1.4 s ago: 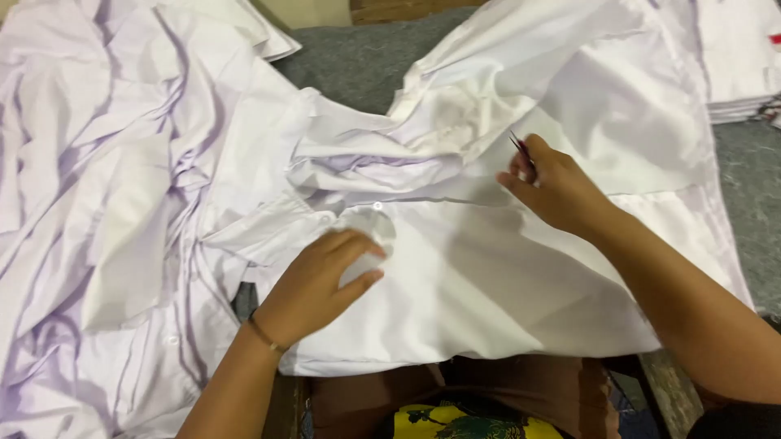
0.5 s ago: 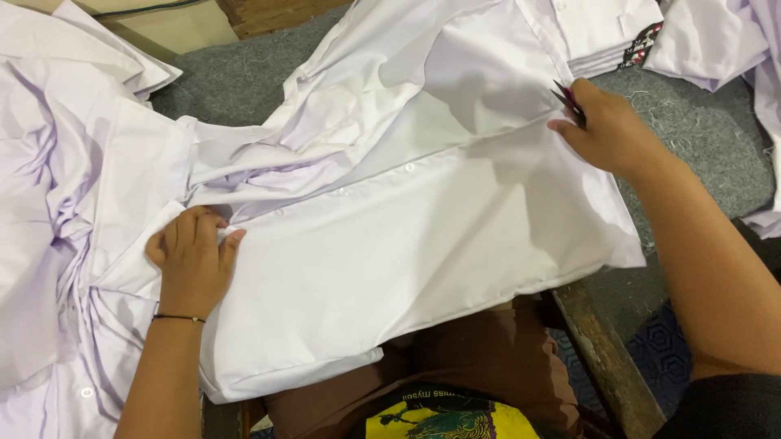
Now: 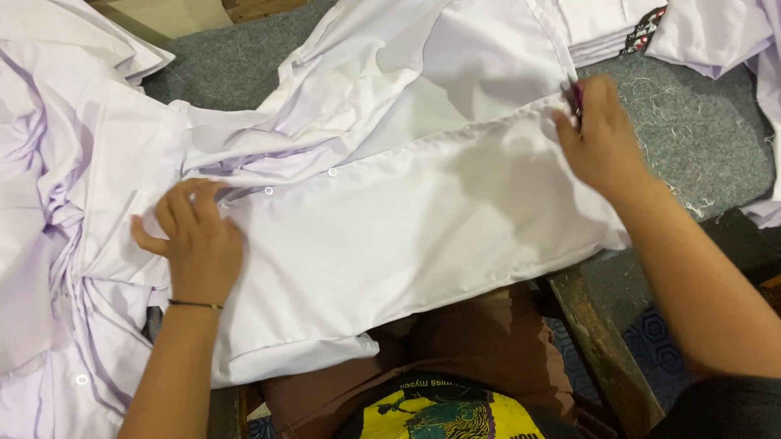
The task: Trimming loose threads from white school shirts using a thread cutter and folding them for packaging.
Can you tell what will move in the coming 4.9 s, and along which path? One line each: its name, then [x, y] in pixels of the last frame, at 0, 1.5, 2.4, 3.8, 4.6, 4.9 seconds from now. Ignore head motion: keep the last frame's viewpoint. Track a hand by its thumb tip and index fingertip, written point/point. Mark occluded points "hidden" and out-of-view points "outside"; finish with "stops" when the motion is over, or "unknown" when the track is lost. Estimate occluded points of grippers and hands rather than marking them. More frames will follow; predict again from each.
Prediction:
black and magenta thread cutter: [576, 101] [560, 192] [509, 193] [491, 197] [482, 202] [483, 202]
left hand: [215, 231]/[218, 191] [505, 339]/[487, 335] [361, 333]/[366, 326] [327, 355]/[342, 327] [315, 355]/[276, 303] [339, 428]/[363, 396]
right hand: [555, 111]/[579, 103] [500, 187]/[519, 190] [492, 183]/[516, 190] stops

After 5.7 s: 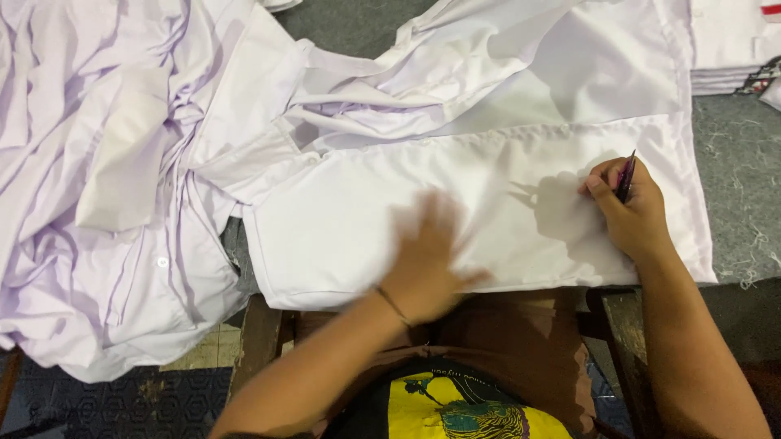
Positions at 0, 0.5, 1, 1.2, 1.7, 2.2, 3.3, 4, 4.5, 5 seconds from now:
white school shirt with badge: [470, 146] [470, 146] [470, 146] [470, 146] [470, 146] [467, 159] [489, 149] stops
black and magenta thread cutter: [626, 177] [762, 179] [776, 202] stops
left hand: [489, 274]/[455, 201] [471, 240]/[476, 201] [392, 197]/[387, 162] [389, 196]/[390, 159] [367, 203]/[374, 170] [273, 243]/[241, 240] [387, 213]/[388, 178] [396, 211]/[388, 172] stops
right hand: [596, 179]/[614, 190] [745, 176]/[761, 186] [596, 198]/[612, 167] [426, 248]/[421, 197] [702, 188]/[722, 160] [710, 219]/[729, 243] [401, 255]/[397, 210] [681, 195]/[724, 149] [550, 203]/[564, 162] [558, 190]/[565, 155]

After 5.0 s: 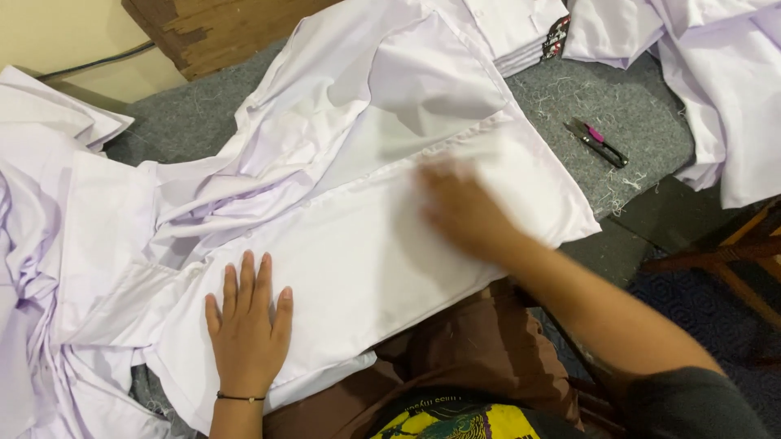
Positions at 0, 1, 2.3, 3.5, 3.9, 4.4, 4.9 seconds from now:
white school shirt with badge: [348, 195] [337, 204] [317, 216] [373, 241] [367, 236] [351, 210] [347, 208]
left hand: [287, 294]/[266, 258] [164, 396]/[175, 363] [80, 213]/[80, 207] [211, 155]/[187, 138] [192, 156]/[200, 162] [82, 134]/[79, 131] [198, 308]/[199, 240]
right hand: [428, 204]/[423, 170] [546, 168]/[559, 161] [347, 19]/[354, 25] [475, 55]/[492, 65] [487, 20]/[482, 25] [453, 55]/outside [404, 143]/[418, 136]

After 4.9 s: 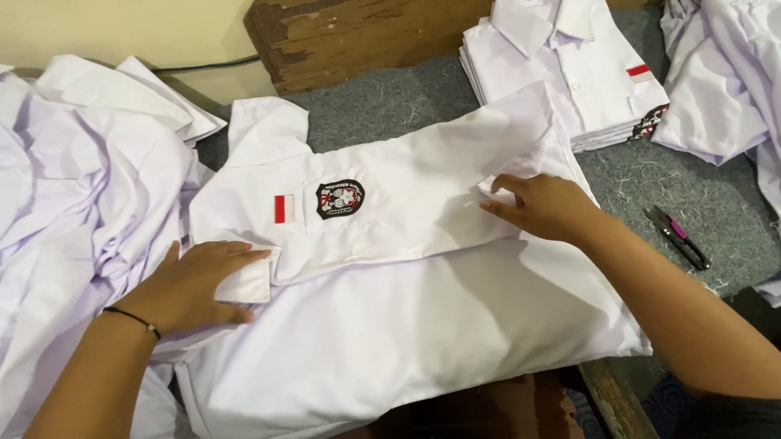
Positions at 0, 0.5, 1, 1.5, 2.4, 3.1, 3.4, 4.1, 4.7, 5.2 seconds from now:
white school shirt with badge: [409, 250] [406, 250] [404, 251] [394, 262] [390, 292] stops
left hand: [255, 322]/[267, 253] [168, 312]/[213, 296] [132, 324]/[122, 274] [202, 378]/[134, 368] outside [315, 379]/[297, 339] [307, 378]/[301, 341] [354, 351]/[352, 317] [415, 305]/[413, 259] [416, 308]/[414, 262]
right hand: [486, 204]/[497, 197] [580, 198]/[599, 212] [570, 204]/[604, 223] [579, 200]/[602, 217] [581, 232]/[594, 218] [298, 278]/[303, 276] [291, 277]/[296, 280] [386, 155]/[396, 148] [378, 161]/[367, 190] [375, 243]/[350, 215]

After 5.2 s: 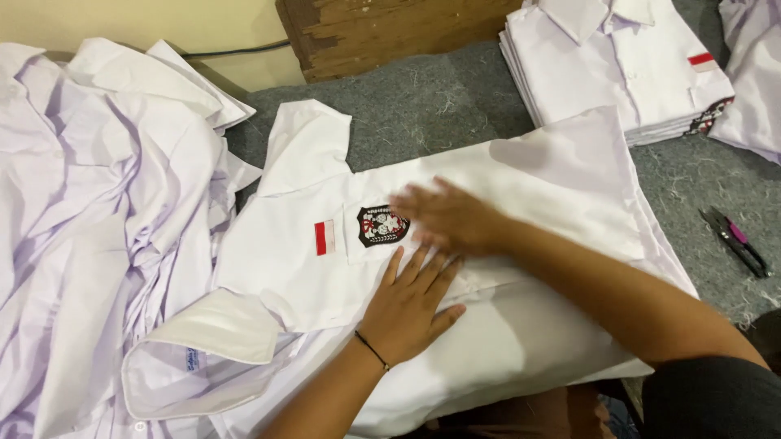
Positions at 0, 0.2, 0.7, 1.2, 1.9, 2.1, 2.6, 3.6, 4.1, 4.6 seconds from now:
black and magenta thread cutter: [735, 240] [735, 240] [735, 240] [735, 240] [735, 240] [735, 240] [735, 240] [735, 240] [736, 233] [732, 221]
left hand: [462, 306]/[460, 258] [464, 311]/[460, 261] [465, 310]/[456, 260] [389, 209]/[386, 177] [390, 217]/[395, 199] [393, 222]/[399, 206] [405, 246]/[420, 236] [392, 207]/[395, 209] [503, 276]/[511, 269] [743, 293]/[725, 239]
right hand: [417, 237]/[389, 206] [471, 147]/[476, 113] [562, 213]/[557, 173] [416, 251]/[405, 214] [434, 248]/[442, 241] [426, 264]/[432, 252] [434, 250]/[438, 250] [620, 240]/[621, 227] [748, 234]/[766, 222] [752, 233]/[764, 214]

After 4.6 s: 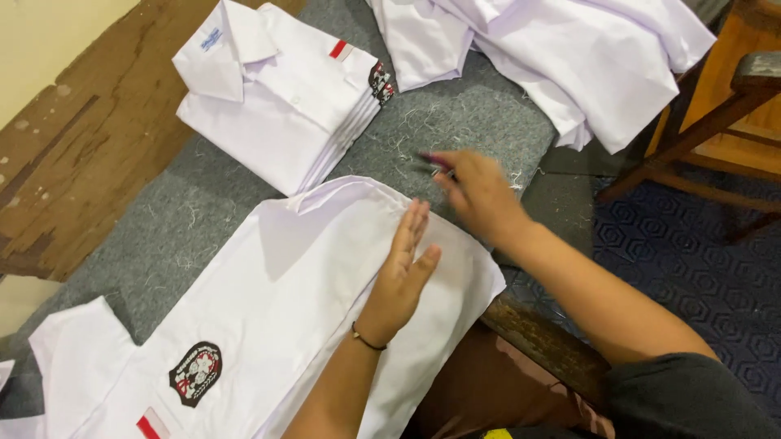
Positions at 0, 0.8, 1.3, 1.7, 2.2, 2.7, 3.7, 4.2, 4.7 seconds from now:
black and magenta thread cutter: [439, 162] [200, 341] [226, 341] [230, 333] [229, 349] [227, 354] [220, 344] [221, 283] [225, 277]
left hand: [436, 248]/[415, 203] [213, 414]/[217, 375] [205, 389]/[209, 384] [219, 396]/[219, 396] [199, 385]/[202, 383] [195, 385]/[198, 384] [172, 374]/[177, 371] [116, 329]/[122, 324] [172, 342]/[166, 321]
right hand: [437, 176]/[434, 157] [195, 366]/[185, 351] [216, 363]/[209, 349] [219, 353]/[213, 339] [216, 366]/[214, 355] [216, 369]/[215, 360] [210, 359]/[203, 348] [210, 298]/[216, 286] [214, 289]/[215, 276]

